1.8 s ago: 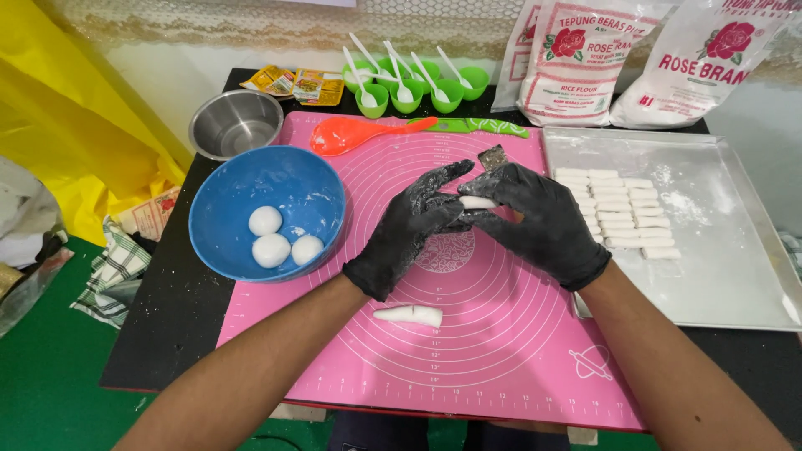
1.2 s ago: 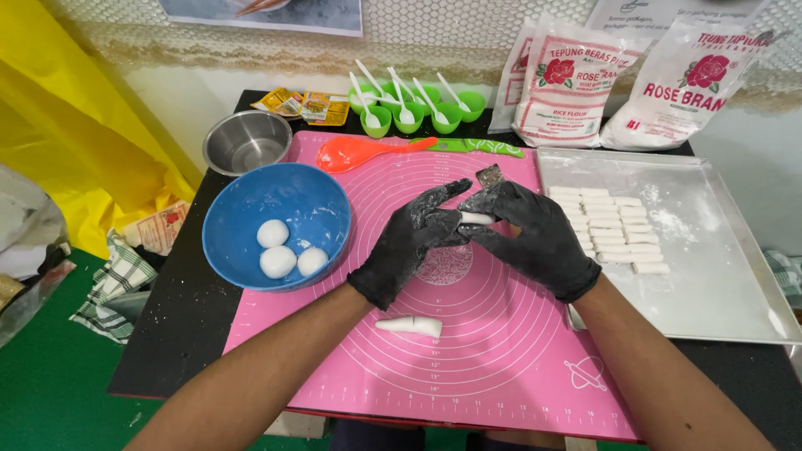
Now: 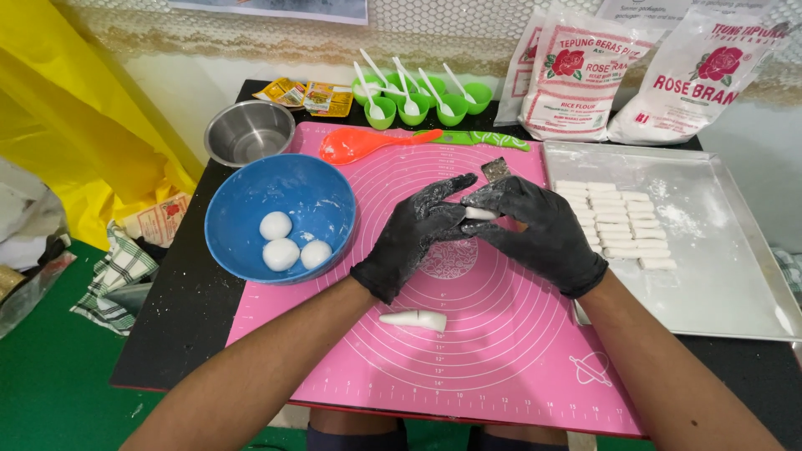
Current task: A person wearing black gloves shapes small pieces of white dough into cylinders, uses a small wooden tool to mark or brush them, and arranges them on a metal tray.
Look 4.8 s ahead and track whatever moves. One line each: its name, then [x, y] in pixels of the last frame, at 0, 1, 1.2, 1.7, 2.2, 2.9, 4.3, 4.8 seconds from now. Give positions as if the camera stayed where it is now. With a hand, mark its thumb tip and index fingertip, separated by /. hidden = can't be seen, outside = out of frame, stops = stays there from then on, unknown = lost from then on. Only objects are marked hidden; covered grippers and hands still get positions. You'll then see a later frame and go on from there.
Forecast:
white dough cylinder: [480, 213] [471, 204] [472, 203] [478, 204] [479, 207] [475, 208] [480, 213] [593, 178]
left hand: [470, 210]/[476, 175] [465, 210]/[463, 174] [467, 210]/[463, 173] [463, 205]/[462, 172] [465, 208]/[464, 172] [468, 212]/[465, 175] [458, 201]/[459, 176] [458, 205]/[459, 182]
right hand: [471, 227]/[476, 199] [467, 221]/[473, 187] [475, 215]/[479, 191] [475, 217]/[476, 189] [471, 218]/[477, 191] [468, 227]/[472, 194] [479, 226]/[481, 200] [578, 196]/[589, 166]

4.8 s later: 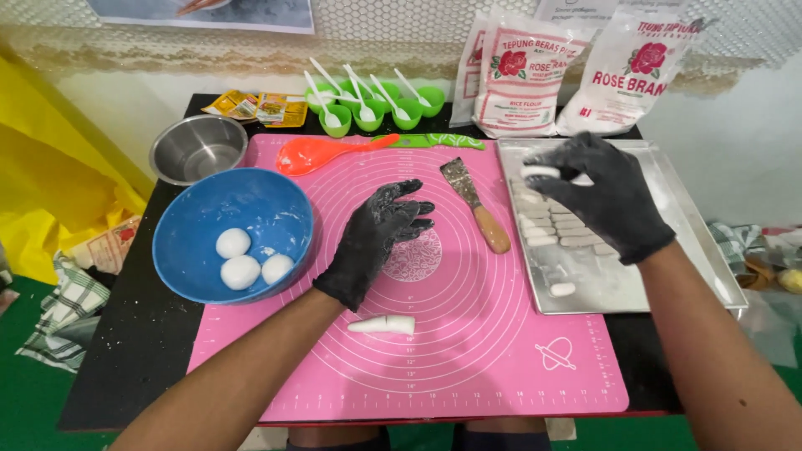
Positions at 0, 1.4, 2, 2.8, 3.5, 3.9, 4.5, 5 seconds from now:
white dough cylinder: [541, 172] [593, 254] stops
right hand: [530, 189]/[538, 160] [578, 263]/[575, 252] [579, 264]/[571, 257] [590, 264]/[579, 245] [592, 263]/[588, 245] [592, 269]/[599, 255] [595, 264]/[598, 238] [594, 255]/[596, 237]

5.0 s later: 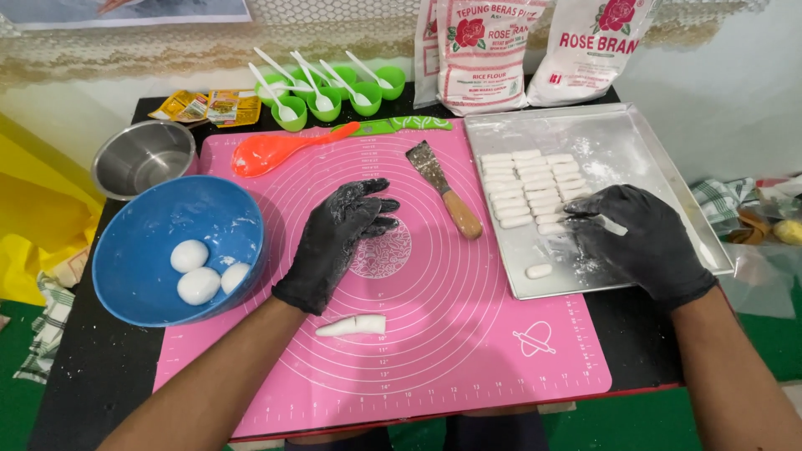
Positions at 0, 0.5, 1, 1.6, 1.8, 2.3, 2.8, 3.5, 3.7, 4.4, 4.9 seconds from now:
white dough cylinder: [554, 228] [537, 232] stops
metal scraper with wooden handle: [445, 190] [445, 190] [414, 176] [406, 195] [396, 184] [401, 205] [388, 232] [388, 238] [388, 234] [384, 245] [391, 248]
left hand: [377, 205]/[382, 182] [372, 208]/[371, 169] [353, 199]/[305, 144] [392, 211]/[383, 194] [388, 203]/[382, 191] [368, 190]/[373, 180] [375, 187]/[372, 179] [370, 192]/[375, 185] [377, 197]/[376, 182] [377, 204]/[373, 182] [379, 204]/[375, 182]
right hand: [573, 228]/[573, 209] [547, 214]/[547, 199] [413, 196]/[413, 181] [420, 177]/[414, 131] [389, 186]/[387, 151] [387, 211]/[385, 183] [370, 245]/[360, 218] [372, 249]/[366, 233] [373, 244]/[366, 223] [372, 258]/[361, 239] [383, 260]/[371, 243]

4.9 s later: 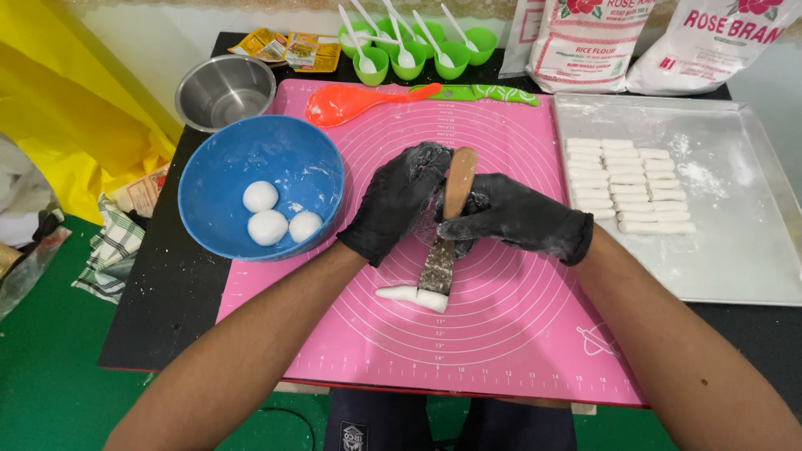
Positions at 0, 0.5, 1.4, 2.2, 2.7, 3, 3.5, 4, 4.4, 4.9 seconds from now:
metal scraper with wooden handle: [449, 222] [453, 233] [446, 248] [471, 200] [456, 248] [524, 122] [512, 125] [489, 155] [482, 165] [475, 175]
short white dough piece: [432, 301] [431, 306] [430, 323] [446, 276] [449, 329] [460, 187] [454, 168] [451, 163] stops
left hand: [446, 175]/[447, 151] [453, 171]/[450, 154] [451, 169]/[452, 153] [453, 168]/[452, 155] [447, 161]/[455, 157] [446, 149]/[469, 167] [443, 152]/[460, 162] [441, 145]/[458, 165] [442, 150]/[460, 172] [443, 154]/[454, 162]
right hand: [445, 232]/[433, 213] [451, 237]/[439, 218] [447, 258]/[429, 234] [466, 206]/[457, 191] [455, 265]/[435, 242] [523, 120]/[518, 102] [494, 133]/[510, 111] [475, 161]/[487, 147] [456, 170]/[468, 149] [461, 180]/[470, 153]

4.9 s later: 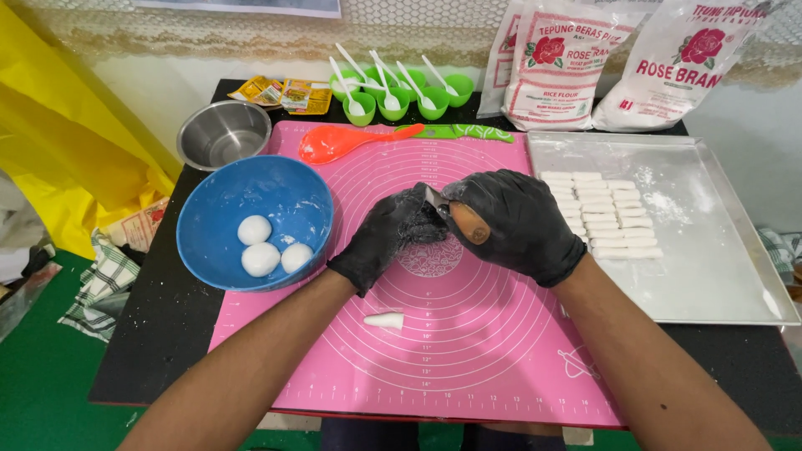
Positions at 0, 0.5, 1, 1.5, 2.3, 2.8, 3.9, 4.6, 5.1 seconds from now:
metal scraper with wooden handle: [456, 212] [469, 193] [485, 173] [518, 150] [500, 193] hidden [509, 158] stops
short white dough piece: [432, 197] [437, 193] [431, 190] [431, 191] [424, 177] [448, 180] [447, 194] [448, 192] [454, 194]
left hand: [429, 190]/[439, 198] [432, 189]/[442, 187] [418, 185]/[432, 183] [422, 185]/[434, 187] [416, 183]/[429, 179] [441, 201]/[451, 185] [439, 192]/[447, 189] [433, 190]/[451, 181] [436, 199]/[454, 188]
right hand: [444, 215]/[452, 191] [455, 200]/[459, 185] [476, 179]/[491, 161] [506, 148]/[508, 139] [503, 197]/[485, 182] [452, 203]/[457, 159] [445, 202]/[446, 177] [447, 195]/[450, 169] [444, 203]/[448, 174]

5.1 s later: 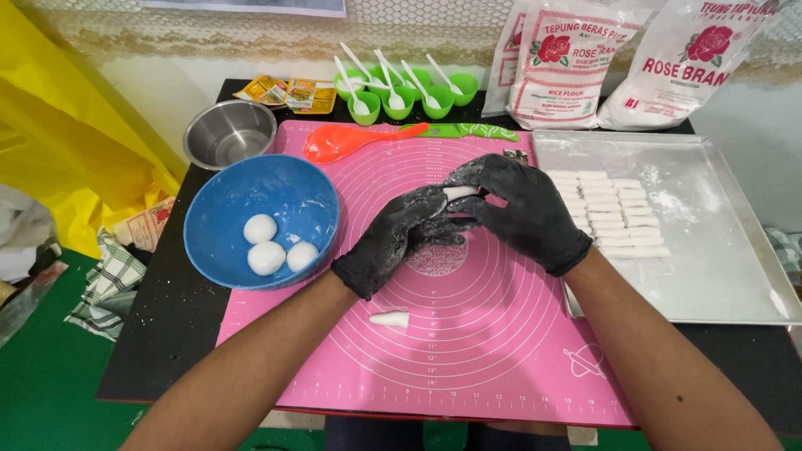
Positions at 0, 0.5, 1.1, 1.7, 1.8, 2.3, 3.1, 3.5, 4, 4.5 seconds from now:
short white dough piece: [460, 193] [459, 198] [451, 193] [458, 193] [460, 195] [463, 199] [444, 191] [445, 192] [443, 193] [446, 199]
left hand: [442, 198]/[460, 187] [451, 203]/[463, 193] [439, 192]/[448, 186] [442, 193]/[460, 184] [444, 196]/[462, 188] [446, 199]/[465, 193] [448, 198]/[448, 189] [450, 198]/[447, 180] [451, 211]/[445, 184] [455, 213]/[450, 185]
right hand: [450, 201]/[454, 173] [450, 204]/[457, 179] [449, 201]/[456, 175] [444, 211]/[449, 174] [447, 210]/[451, 180] [449, 207]/[454, 182] [447, 203]/[455, 176] [453, 200]/[460, 176] [445, 203]/[452, 175] [446, 209]/[444, 187]

